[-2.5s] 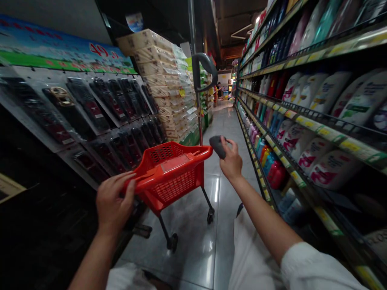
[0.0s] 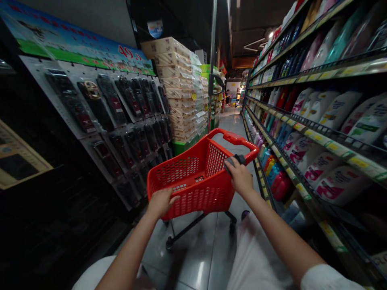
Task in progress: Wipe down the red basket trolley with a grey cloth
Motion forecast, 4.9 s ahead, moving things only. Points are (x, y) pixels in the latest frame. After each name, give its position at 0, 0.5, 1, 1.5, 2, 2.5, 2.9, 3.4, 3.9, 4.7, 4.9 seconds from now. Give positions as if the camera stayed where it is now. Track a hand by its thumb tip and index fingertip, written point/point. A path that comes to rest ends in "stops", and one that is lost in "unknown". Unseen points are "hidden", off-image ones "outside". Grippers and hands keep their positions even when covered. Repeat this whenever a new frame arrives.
red basket trolley: (197, 177) (199, 186) (204, 202) (205, 206) (200, 209) (200, 210) (199, 205) (202, 206) (202, 205) stops
grey cloth: (235, 163) (223, 184) (231, 184) (221, 140) (203, 152) (193, 152) (187, 151) (206, 150) (215, 150) (231, 136) (222, 136)
left hand: (178, 196)/(174, 196) (211, 212)/(207, 207) (179, 179)/(175, 169) (178, 186)/(174, 176) (171, 192)/(169, 179) (167, 195)/(167, 182) (180, 171)/(165, 165) (183, 175)/(172, 163) stops
right hand: (234, 175)/(224, 163) (227, 195)/(214, 190) (240, 194)/(223, 188) (225, 148)/(223, 135) (208, 155)/(203, 149) (198, 157)/(192, 151) (188, 155)/(185, 150) (207, 153)/(206, 151) (220, 150)/(216, 148) (232, 141)/(232, 133) (221, 137)/(223, 137)

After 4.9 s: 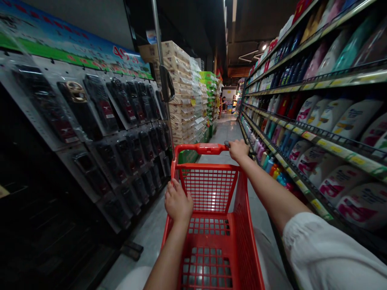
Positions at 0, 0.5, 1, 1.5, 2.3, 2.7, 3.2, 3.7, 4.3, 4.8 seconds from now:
grey cloth: (229, 145) (204, 146) (195, 147) (218, 151) (198, 148) (218, 148) (232, 147) (241, 159) (241, 161) (242, 183)
right hand: (229, 147)/(229, 146) (208, 148)/(203, 145) (194, 151)/(190, 149) (224, 157)/(213, 156) (199, 148)/(194, 144) (224, 154)/(213, 152) (235, 151)/(227, 151) (243, 164)/(236, 163) (246, 168)/(237, 163) (244, 194)/(234, 185)

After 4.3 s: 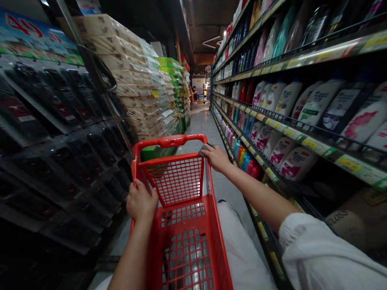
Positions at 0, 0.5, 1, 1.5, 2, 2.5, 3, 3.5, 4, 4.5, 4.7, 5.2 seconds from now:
red basket trolley: (180, 216) (179, 218) (179, 219) (178, 223) (178, 224) (175, 225) (176, 226) (177, 228) (176, 223) (174, 218) (173, 220) (176, 224)
grey cloth: (204, 151) (206, 171) (189, 155) (154, 163) (169, 160) (177, 160) (194, 145) (205, 162) (173, 142) (141, 148) (135, 149) (140, 169)
left hand: (153, 187)/(135, 180) (153, 189)/(135, 181) (150, 193)/(135, 183) (150, 195)/(135, 184) (144, 189)/(133, 185) (143, 191)/(131, 185) (142, 191)/(131, 185) (139, 194)/(129, 187) (139, 196)/(130, 190) (139, 199)/(131, 191) stops
right hand: (209, 157)/(201, 153) (208, 181)/(200, 175) (191, 157)/(189, 155) (156, 166)/(153, 162) (171, 165)/(168, 162) (180, 163)/(176, 156) (200, 152)/(192, 145) (204, 174)/(198, 171) (177, 144)/(173, 139) (142, 149)/(142, 149) (137, 153)/(129, 152) (142, 172)/(135, 170)

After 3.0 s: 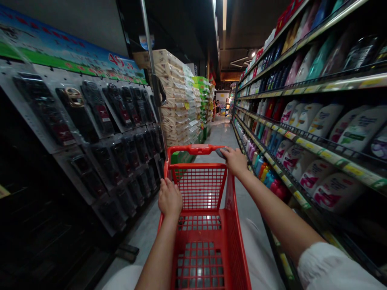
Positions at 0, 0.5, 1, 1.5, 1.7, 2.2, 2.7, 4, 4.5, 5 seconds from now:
red basket trolley: (200, 224) (200, 226) (199, 221) (199, 216) (198, 217) (200, 222) stops
grey cloth: (222, 152) (231, 170) (202, 147) (176, 149) (171, 149) (173, 166) (195, 148) (204, 148) (173, 153) (169, 167)
left hand: (175, 185)/(166, 179) (173, 187)/(165, 180) (172, 189)/(164, 182) (171, 192)/(165, 184) (172, 192)/(165, 183) (172, 192)/(165, 183) (173, 191)/(166, 182) (172, 187)/(169, 180) (169, 186)/(168, 182) (165, 187)/(165, 183)
right hand: (227, 159)/(220, 152) (229, 180)/(223, 177) (206, 150)/(202, 144) (177, 150)/(176, 150) (173, 153)/(166, 151) (175, 169)/(169, 167) (198, 150)/(194, 146) (206, 151)/(203, 145) (172, 158)/(166, 152) (173, 169)/(166, 164)

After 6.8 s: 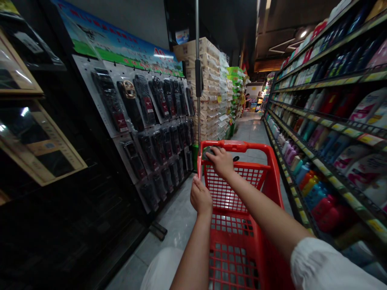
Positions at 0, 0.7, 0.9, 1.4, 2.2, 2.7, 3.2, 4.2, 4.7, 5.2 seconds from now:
red basket trolley: (233, 226) (234, 228) (235, 227) (233, 224) (229, 215) (229, 215) (230, 211) (239, 227) (245, 242) (241, 241)
grey cloth: (210, 155) (240, 161) (210, 160) (200, 142) (195, 73) (212, 77) (205, 96) (201, 160) (203, 198) (201, 225)
left hand: (194, 178)/(197, 175) (197, 177)/(200, 175) (200, 179)/(199, 174) (201, 180)/(199, 174) (200, 182)/(198, 175) (202, 182)/(197, 176) (200, 180)/(199, 175) (190, 180)/(195, 174) (186, 197)/(196, 195) (179, 195)/(193, 196)
right hand: (212, 159)/(206, 153) (244, 165)/(237, 159) (218, 164)/(206, 158) (205, 148)/(194, 141) (197, 88)/(191, 66) (213, 83)/(213, 62) (206, 98)/(203, 79) (206, 166)/(196, 162) (212, 210)/(197, 199) (210, 237)/(194, 231)

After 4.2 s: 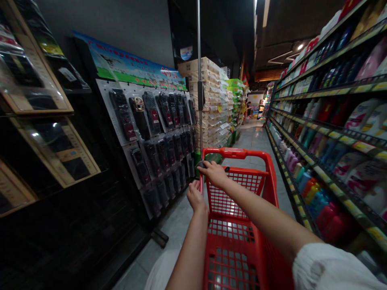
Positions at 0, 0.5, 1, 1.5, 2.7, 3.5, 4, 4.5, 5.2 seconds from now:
red basket trolley: (236, 230) (241, 244) (238, 243) (234, 228) hidden (239, 221) (240, 222) (238, 223) (236, 224)
grey cloth: (202, 167) (203, 202) (200, 227) (211, 193) (202, 198) (202, 191) (201, 190) (202, 195) (204, 202)
left hand: (191, 185)/(196, 180) (187, 201)/(197, 199) (181, 199)/(194, 200) (193, 186)/(199, 185) unknown
right hand: (206, 173)/(198, 168) (211, 214)/(197, 202) (209, 238)/(194, 232) (212, 193)/(212, 181) (203, 205)/(199, 191) (201, 199)/(199, 182) (201, 201)/(199, 184) unknown

